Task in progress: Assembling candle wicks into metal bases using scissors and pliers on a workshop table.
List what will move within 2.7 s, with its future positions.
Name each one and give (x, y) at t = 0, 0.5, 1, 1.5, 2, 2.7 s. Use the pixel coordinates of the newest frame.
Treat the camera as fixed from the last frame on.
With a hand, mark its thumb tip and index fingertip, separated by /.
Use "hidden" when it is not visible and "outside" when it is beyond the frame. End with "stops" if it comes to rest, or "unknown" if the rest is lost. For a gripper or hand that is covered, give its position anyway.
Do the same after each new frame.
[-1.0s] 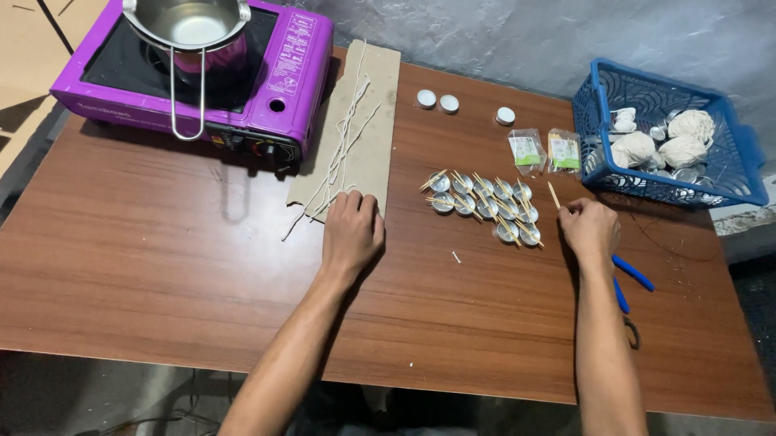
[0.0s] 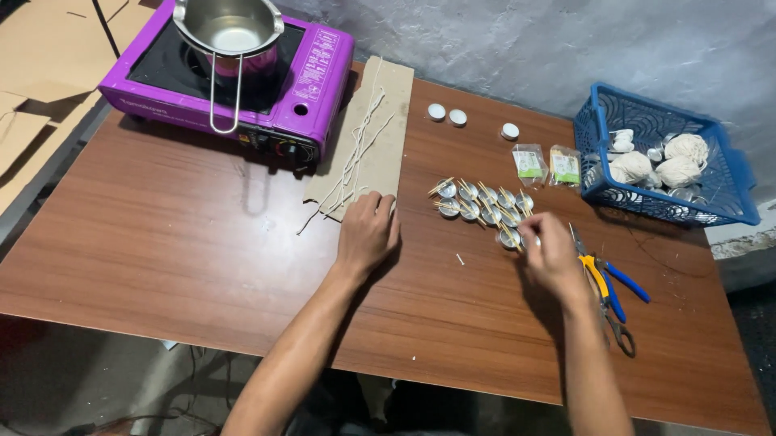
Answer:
pair of wooden toothpicks: (496, 236) (455, 256) (457, 253) (458, 252) stops
left hand: (393, 214)/(393, 201) (451, 264)/(461, 257) (445, 252)/(452, 250) (445, 256)/(451, 251) (442, 248)/(448, 247) (443, 250)/(446, 254)
right hand: (525, 230)/(525, 226) (460, 259)/(457, 255) (466, 251)/(462, 247) (471, 248)/(468, 242) (480, 246)/(480, 235) (486, 248)/(483, 242)

